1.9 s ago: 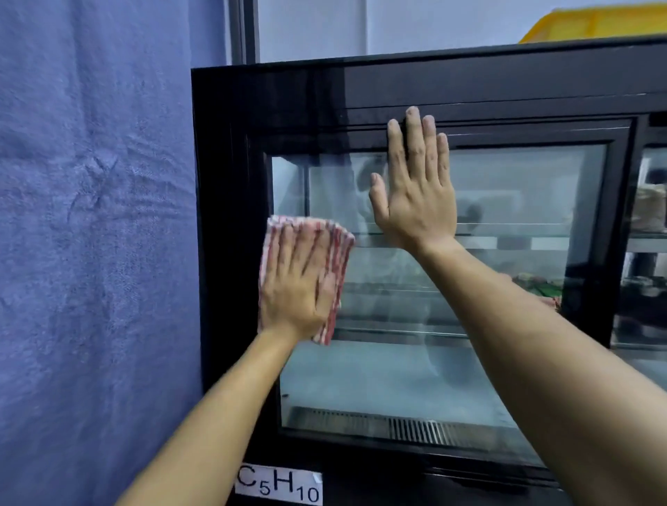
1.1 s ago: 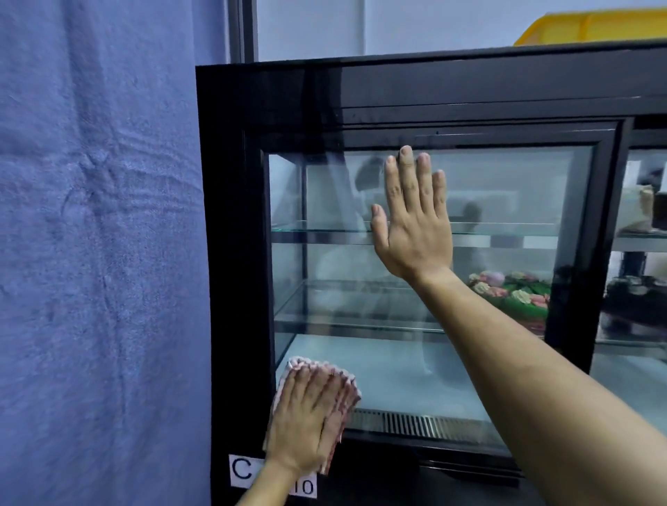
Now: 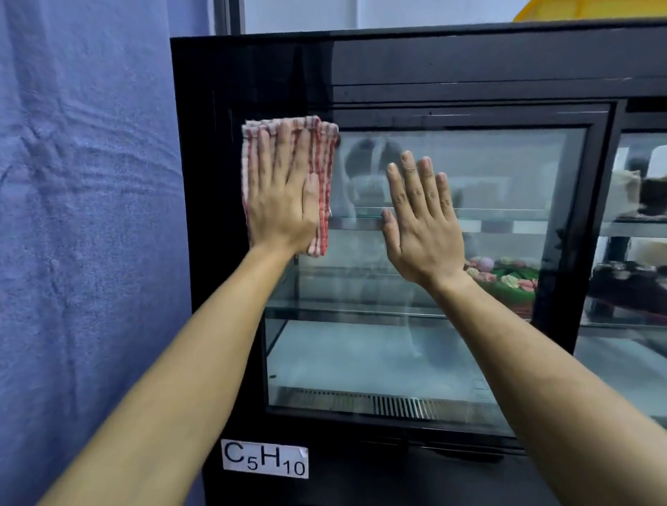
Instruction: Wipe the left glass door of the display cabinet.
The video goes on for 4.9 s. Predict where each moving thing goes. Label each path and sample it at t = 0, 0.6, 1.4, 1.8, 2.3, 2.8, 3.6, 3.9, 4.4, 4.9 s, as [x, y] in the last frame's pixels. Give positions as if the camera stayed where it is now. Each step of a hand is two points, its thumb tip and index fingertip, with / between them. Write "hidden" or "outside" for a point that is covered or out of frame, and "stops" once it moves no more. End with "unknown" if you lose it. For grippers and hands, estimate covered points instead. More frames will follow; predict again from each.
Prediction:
red and white checkered cloth: [289, 186] [309, 225] [330, 280] [349, 348] [340, 169] [367, 416] [349, 406] [354, 163] [362, 385] [394, 240]
left hand: [307, 175]/[293, 130] [334, 235]/[352, 202] [353, 281]/[359, 241] [374, 350]/[383, 314] [359, 164]/[362, 120] [382, 428]/[407, 403] [363, 417]/[390, 399] [372, 157]/[378, 111] [374, 397]/[406, 377] [417, 232]/[414, 187]
right hand: [391, 209]/[402, 163] [414, 220]/[416, 174] [415, 221]/[418, 178] [414, 221]/[418, 178] [418, 220]/[438, 174] [454, 232]/[459, 189] [454, 234]/[460, 190] [454, 235]/[461, 191] [456, 234]/[462, 191] [477, 227]/[494, 185]

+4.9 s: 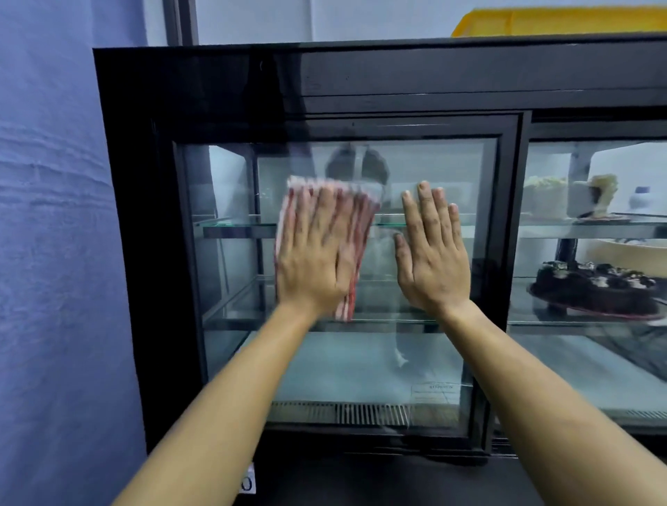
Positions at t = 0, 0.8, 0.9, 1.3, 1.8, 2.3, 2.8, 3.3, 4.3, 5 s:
red and white checkered cloth: [324, 247] [323, 248] [335, 348] [339, 294] [382, 403] [342, 203] [368, 325] [409, 370] [411, 440] [436, 350]
left hand: [346, 239]/[340, 195] [347, 245]/[343, 202] [358, 358]/[369, 321] [367, 306]/[384, 269] [405, 416]/[423, 381] [366, 197]/[362, 151] [389, 344]/[411, 313] [433, 384]/[451, 348] [431, 467]/[459, 440] [459, 351]/[476, 314]
right hand: [405, 232]/[417, 192] [412, 237]/[422, 195] [412, 236]/[420, 195] [415, 237]/[422, 195] [456, 235]/[462, 195] [457, 235]/[462, 197] [475, 230]/[496, 191] [490, 241]/[505, 202] [495, 249]/[509, 209] [504, 251]/[506, 213]

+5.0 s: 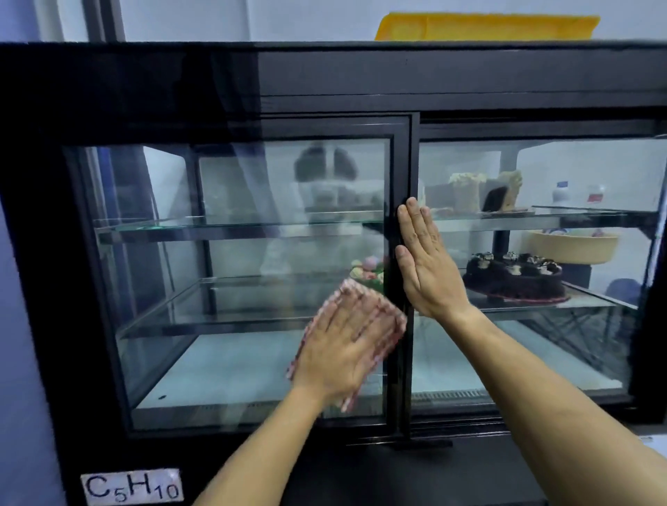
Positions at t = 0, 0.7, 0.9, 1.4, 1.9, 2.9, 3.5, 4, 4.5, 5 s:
red and white checkered cloth: [348, 342] [355, 203] [359, 263] [376, 228] [363, 343] [360, 385] [303, 408] [251, 430] [172, 445] [264, 433]
left hand: [371, 342]/[383, 306] [373, 195]/[371, 150] [379, 256]/[382, 216] [401, 223]/[407, 185] [380, 333]/[376, 294] [378, 374]/[366, 338] [289, 386]/[255, 393] [239, 412]/[207, 427] [154, 423]/[125, 443] [251, 415]/[222, 427]
right hand: [405, 245]/[405, 209] [411, 248]/[422, 213] [412, 248]/[423, 213] [413, 252]/[422, 220] [413, 251]/[423, 216] [340, 248]/[332, 206] [323, 257]/[316, 213] stops

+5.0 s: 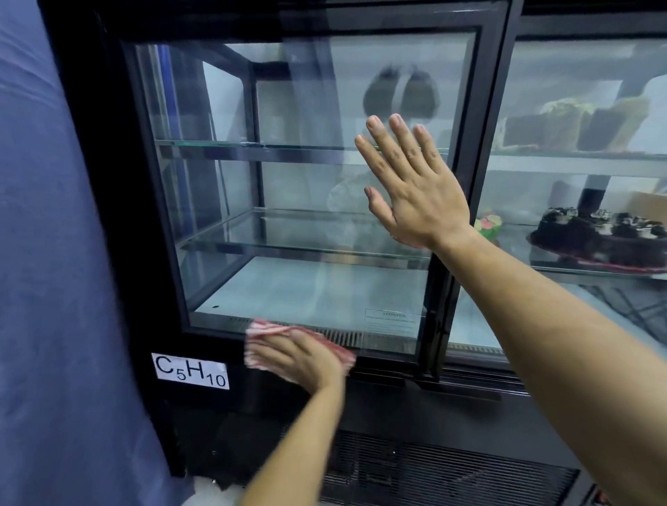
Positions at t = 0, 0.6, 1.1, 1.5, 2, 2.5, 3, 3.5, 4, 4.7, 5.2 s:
red and white checkered cloth: [298, 349] [369, 380] [390, 330] [410, 171] [341, 103] [272, 45] [272, 9] [128, 10] [99, 23] [182, 59] [234, 73]
left hand: [288, 331]/[262, 338] [394, 373]/[370, 339] [408, 342]/[432, 320] [441, 178]/[463, 134] [364, 90]/[348, 31] [297, 26]/outside outside outside outside [212, 39]/outside [255, 52]/[251, 4]
right hand: [372, 184]/[368, 130] [372, 184]/[369, 132] [382, 174]/[381, 123] [533, 121]/[558, 80] [433, 183]/[465, 136] [372, 143]/[392, 84] stops

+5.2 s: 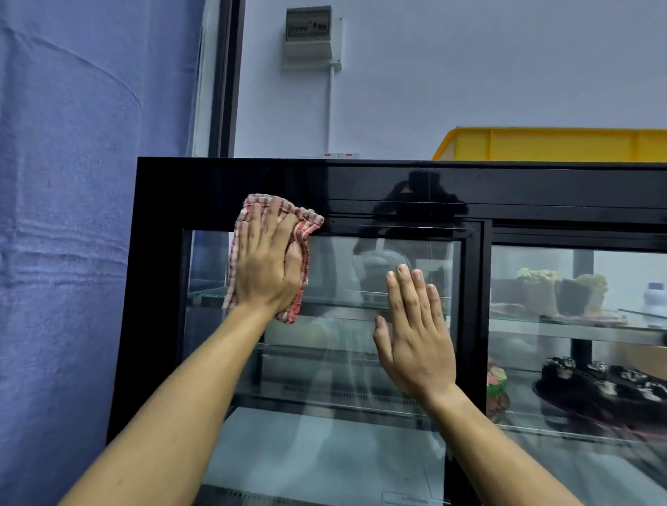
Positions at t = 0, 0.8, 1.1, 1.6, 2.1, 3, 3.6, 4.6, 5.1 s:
red and white checkered cloth: [271, 257] [340, 260] [312, 233] [335, 222] [354, 221] [417, 237] [445, 243] [489, 233] [434, 248]
left hand: [290, 244]/[291, 212] [361, 251]/[367, 214] [336, 213]/[318, 176] [362, 206]/[349, 166] [376, 201]/[356, 163] [443, 223]/[439, 182] [472, 231]/[465, 188] [529, 224]/[526, 179] [458, 236]/[454, 194]
right hand: [385, 317]/[400, 274] [413, 317]/[426, 275] [422, 323]/[437, 283] [430, 343]/[439, 300] [447, 364]/[459, 321] [448, 367]/[463, 326] [446, 380]/[478, 338] [445, 394]/[474, 355] [445, 396]/[479, 356]

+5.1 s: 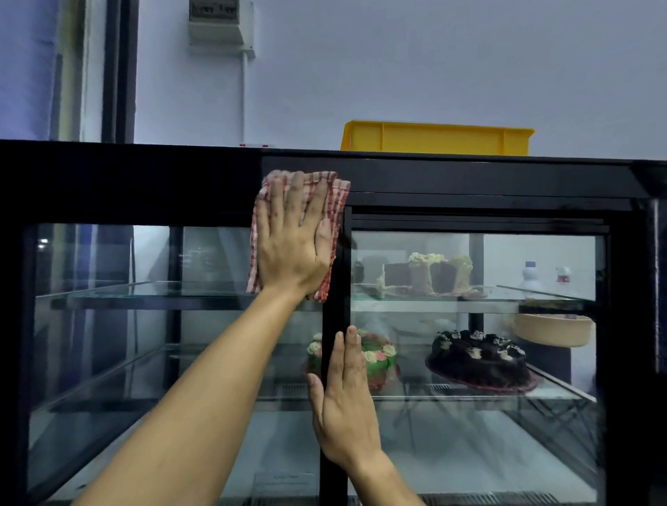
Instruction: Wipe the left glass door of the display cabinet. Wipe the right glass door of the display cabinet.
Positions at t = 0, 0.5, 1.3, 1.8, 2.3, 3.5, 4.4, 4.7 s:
red and white checkered cloth: [298, 235] [290, 234] [313, 215] [313, 216] [309, 216] [351, 209] [374, 213] [387, 250]
left hand: [320, 222]/[313, 182] [314, 223]/[301, 180] [318, 206]/[319, 162] [310, 204]/[317, 163] [288, 202]/[291, 162] [280, 202]/[281, 161] [289, 212]/[297, 176] [295, 219]/[297, 174]
right hand: [312, 375]/[342, 334] [317, 387]/[341, 345] [320, 358]/[348, 311] [335, 219]/[349, 179] [310, 212]/[341, 169] [328, 196]/[352, 151] [345, 197]/[353, 159] [360, 237]/[373, 201]

